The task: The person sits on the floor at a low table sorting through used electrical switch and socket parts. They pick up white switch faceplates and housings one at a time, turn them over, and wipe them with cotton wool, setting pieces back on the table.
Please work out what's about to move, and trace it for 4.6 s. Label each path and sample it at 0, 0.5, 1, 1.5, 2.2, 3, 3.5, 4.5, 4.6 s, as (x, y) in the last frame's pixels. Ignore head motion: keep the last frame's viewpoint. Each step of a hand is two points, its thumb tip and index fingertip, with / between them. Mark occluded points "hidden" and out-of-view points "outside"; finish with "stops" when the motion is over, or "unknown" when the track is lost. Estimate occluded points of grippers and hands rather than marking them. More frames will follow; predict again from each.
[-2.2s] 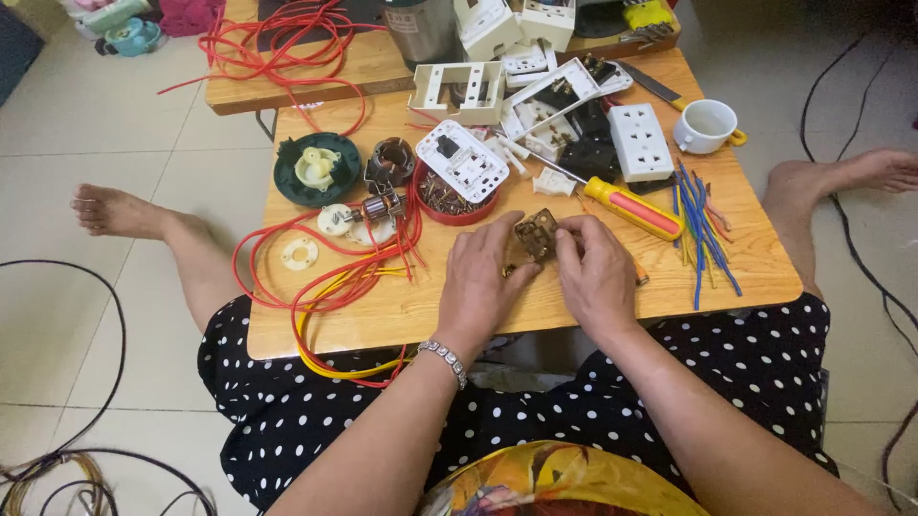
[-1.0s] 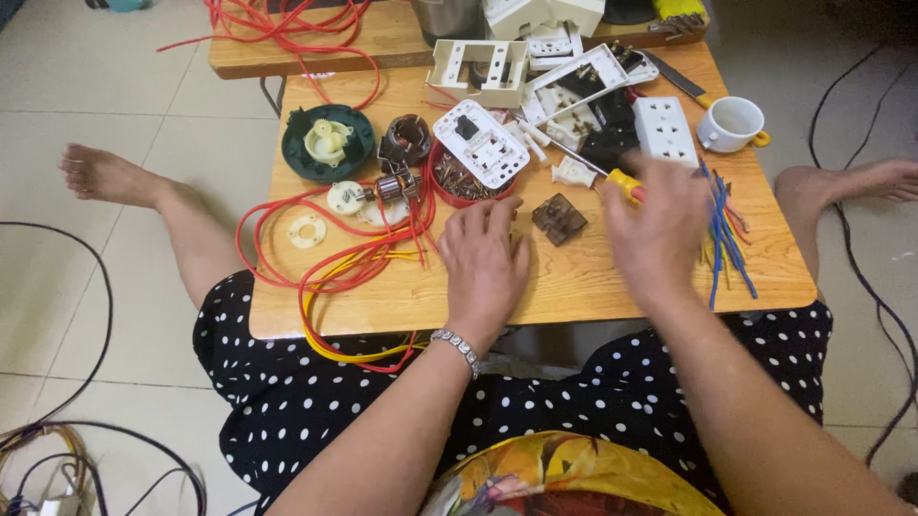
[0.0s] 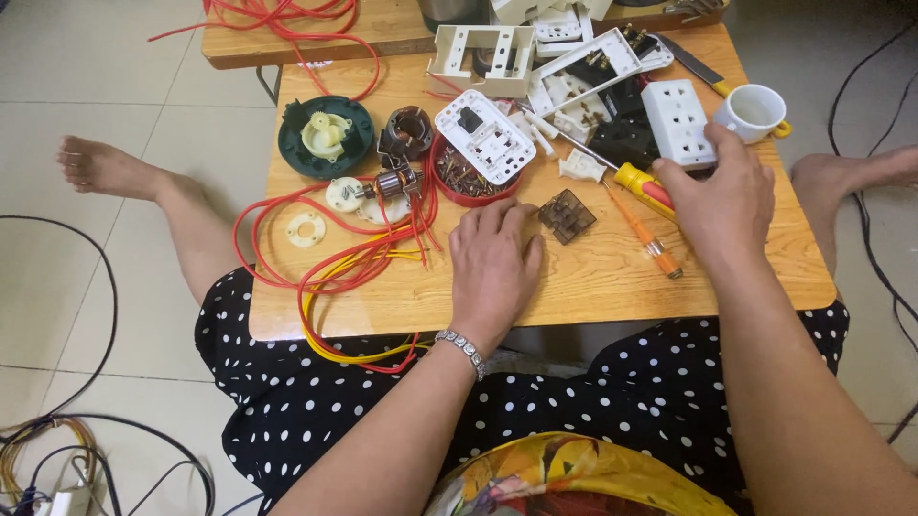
white rectangular open frame: (584, 72) (584, 72) (584, 72) (584, 72) (584, 72) (587, 73) (550, 127) (557, 145) (557, 145)
black plastic switch housing: (622, 143) (622, 143) (650, 117) (633, 141) (625, 155) stops
black switch block with label: (622, 99) (622, 99) (622, 99) (622, 99) (622, 99) (622, 99) (622, 99) (661, 88) (646, 99)
right hand: (663, 167)/(713, 132) (604, 170)/(648, 113) (666, 124)/(687, 130) (629, 159)/(658, 131) (618, 168)/(612, 161) (618, 103)/(621, 76) (593, 141)/(585, 121) (683, 80)/(688, 80) (659, 95)/(677, 88)

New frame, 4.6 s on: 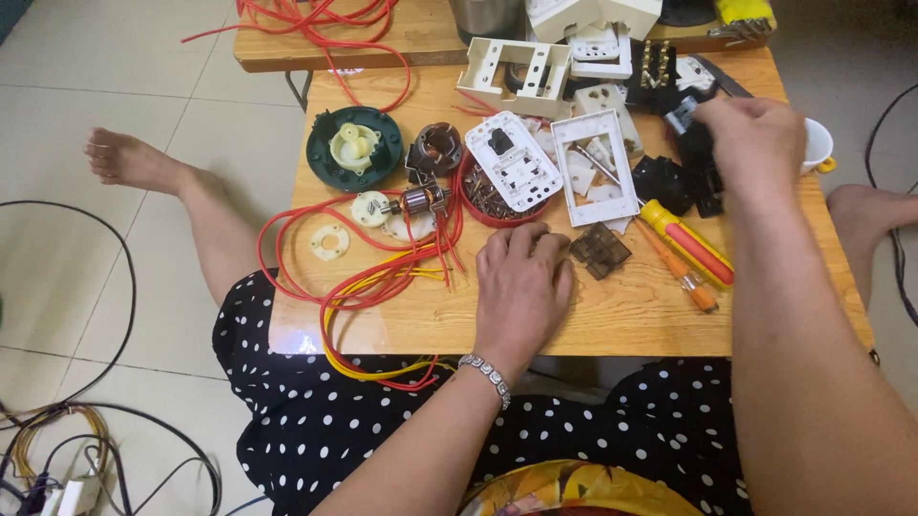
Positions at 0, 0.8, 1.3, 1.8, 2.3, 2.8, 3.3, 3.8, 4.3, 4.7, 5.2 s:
small brown translucent cover: (600, 251) (600, 251) (605, 250) (611, 249) (602, 250) (602, 246) (594, 235) (595, 238) (593, 242) (592, 241) (592, 228)
black switch block with label: (688, 120) (659, 128) stops
left hand: (566, 266)/(560, 246) (567, 266)/(563, 249) (557, 261)/(566, 243) (554, 264)/(571, 246) (550, 262)/(569, 250) (553, 258)/(569, 244) (559, 255)/(568, 233) (575, 269)/(574, 225) (573, 273)/(569, 229) (575, 273)/(571, 228) (573, 278)/(572, 214)
right hand: (703, 118)/(722, 110) (622, 172)/(624, 154) (579, 272)/(572, 242) (605, 265)/(592, 253) (637, 258)/(621, 233) (643, 255)/(618, 238) (603, 259)/(597, 241) (600, 265)/(594, 246) (591, 269)/(590, 251) (587, 275)/(584, 259) (585, 278)/(577, 245)

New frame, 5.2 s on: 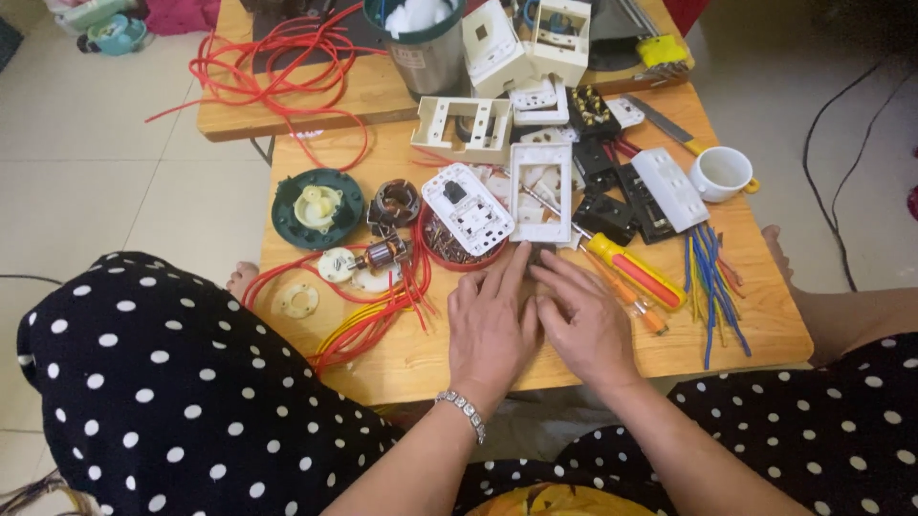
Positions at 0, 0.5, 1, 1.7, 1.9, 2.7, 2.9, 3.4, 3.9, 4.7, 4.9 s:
white triple socket faceplate: (668, 189) (668, 189) (670, 186) (639, 183) stops
white rounded socket plate with black switch: (468, 208) (468, 208) (468, 208) (468, 208) (466, 209) (540, 159) (541, 162) (544, 166) (482, 185) (472, 209) (467, 205)
left hand: (533, 302)/(526, 243) (531, 305)/(524, 248) (535, 301)/(523, 247) (540, 293)/(534, 248) (538, 290)/(525, 268) (483, 270)/(481, 257) (488, 265)/(488, 256) (494, 259)/(496, 253) (513, 277)/(499, 266) (530, 278)/(521, 275) (526, 257)/(520, 253)
right hand: (544, 302)/(533, 272) (584, 261)/(575, 254) (670, 218)/(714, 199) (607, 198)/(602, 194) (489, 236)/(509, 199) (538, 181)/(579, 180) (543, 188)/(583, 181) (525, 202)/(572, 182) (478, 231)/(523, 190) (485, 222)/(514, 193) (509, 213)/(525, 188)

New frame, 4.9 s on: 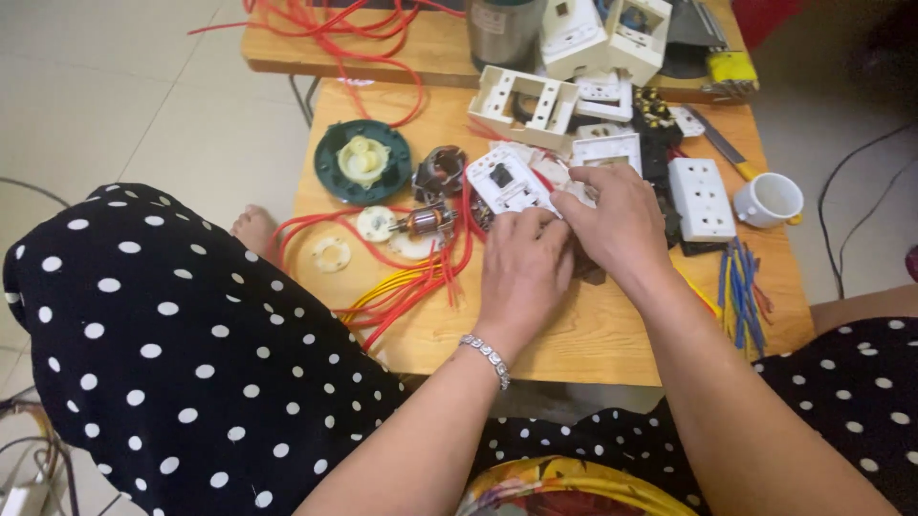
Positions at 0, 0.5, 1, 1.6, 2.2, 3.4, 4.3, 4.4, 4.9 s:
white rectangular open frame: (607, 166) (609, 174) (598, 191) (598, 191) (598, 191) (606, 210) (556, 221) (550, 217) (548, 218)
white rounded socket plate with black switch: (511, 183) (503, 165) (508, 189) stops
cream slotted mounting box: (524, 106) (524, 106) (527, 97) (512, 93) (497, 98) (484, 110) stops
black block with brass terminals: (654, 115) (654, 115) (654, 115) (670, 108) (691, 112) (641, 114) stops
beige worn socket plate: hidden hidden (623, 128) (623, 128) (623, 128) (623, 128) (605, 143) (601, 143) (609, 148)
left hand: (568, 247)/(563, 241) (570, 200)/(577, 175) (571, 153)/(571, 129) (528, 141)/(543, 135) (524, 129)/(527, 128) (563, 188)/(565, 163) (529, 189)/(541, 166) (525, 186)/(533, 160) (520, 187)/(531, 160)
right hand: (555, 199)/(572, 177) (633, 185)/(648, 179) (653, 168)/(659, 162) (670, 117)/(704, 108) (727, 106)/(737, 123) (658, 151)/(659, 153) (601, 178)/(629, 170) (608, 175)/(626, 168) (632, 161)/(628, 163)

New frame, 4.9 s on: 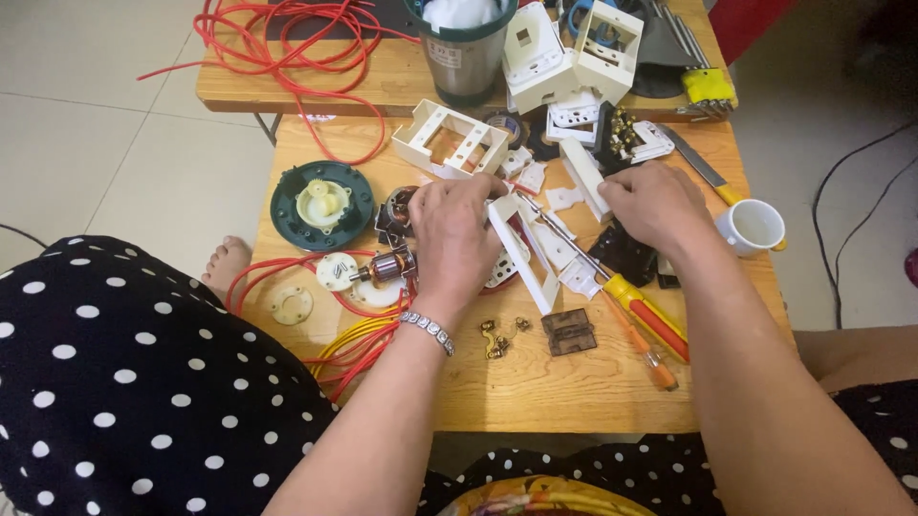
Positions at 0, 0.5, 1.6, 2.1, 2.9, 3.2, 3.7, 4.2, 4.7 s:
white triple socket faceplate: (697, 226) (697, 226) (697, 226) (692, 244) (690, 252) (694, 250) (750, 212) (688, 236) (693, 261)
white rectangular open frame: (524, 254) (542, 236) (570, 235) stops
black block with brass terminals: (615, 136) (618, 139) (597, 128) (592, 145) stops
black rectangular socket base: (690, 276) (690, 276) (690, 276) (682, 282) (671, 252) (672, 250) (727, 217) (670, 260) hidden
beige worn socket plate: (584, 178) (570, 191) stops
thin white rounded faceplate: (647, 142) (647, 142) (636, 127) (649, 174) stops
left hand: (494, 222)/(503, 195) (506, 194)/(519, 181) (550, 207)/(552, 174) (524, 260)/(535, 236) (570, 363)/(551, 296) (557, 346)/(547, 290) (542, 335)/(537, 278) (548, 342)/(543, 285) (556, 349)/(550, 293)
right hand: (608, 189)/(607, 189) (639, 177)/(640, 170) (688, 174)/(668, 105) (661, 229)/(705, 202) (666, 282)/(704, 208) (673, 275)/(718, 213) (711, 236)/(748, 205) (709, 245)/(739, 203) (603, 241)/(610, 233)

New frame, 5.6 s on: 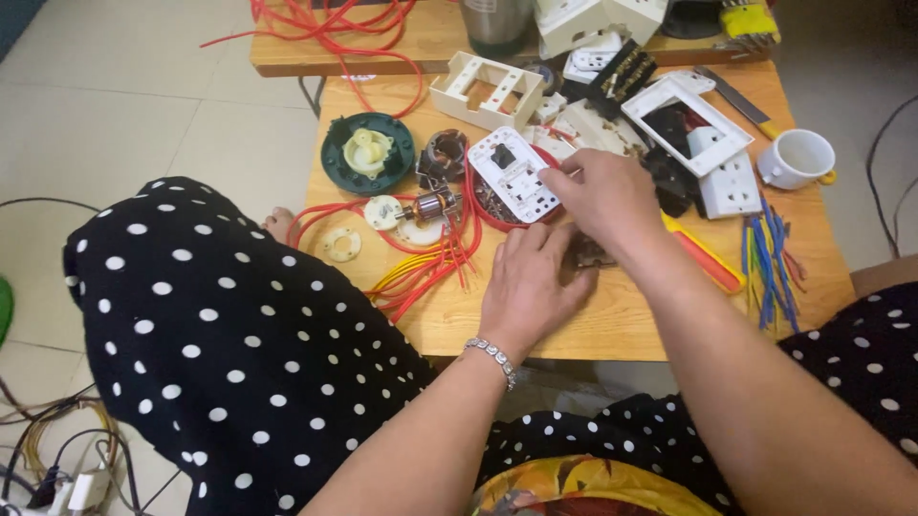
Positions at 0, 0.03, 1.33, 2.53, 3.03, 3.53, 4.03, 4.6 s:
white rounded socket plate with black switch: (515, 173) (514, 175) (692, 84) (506, 181) (501, 162) stops
red bowl of small metal parts: (514, 189) (513, 190) (664, 106) (502, 198) (489, 189) stops
copper-wound motor rotor: (432, 206) (432, 206) (432, 206) (432, 206) (432, 206) (436, 177) (418, 218) (408, 217)
left hand: (595, 278)/(578, 232) (595, 278)/(577, 234) (588, 274)/(575, 226) (593, 282)/(576, 250) (582, 276)/(564, 255) (577, 277)/(569, 261) (583, 266)/(568, 255) (580, 272)/(565, 253)
right hand: (554, 173)/(568, 175) (546, 174)/(565, 176) (734, 118)/(720, 141) (541, 162)/(540, 163) (476, 200)/(477, 195) (468, 183)/(466, 196) (437, 208)/(456, 220) (394, 176)/(383, 150)

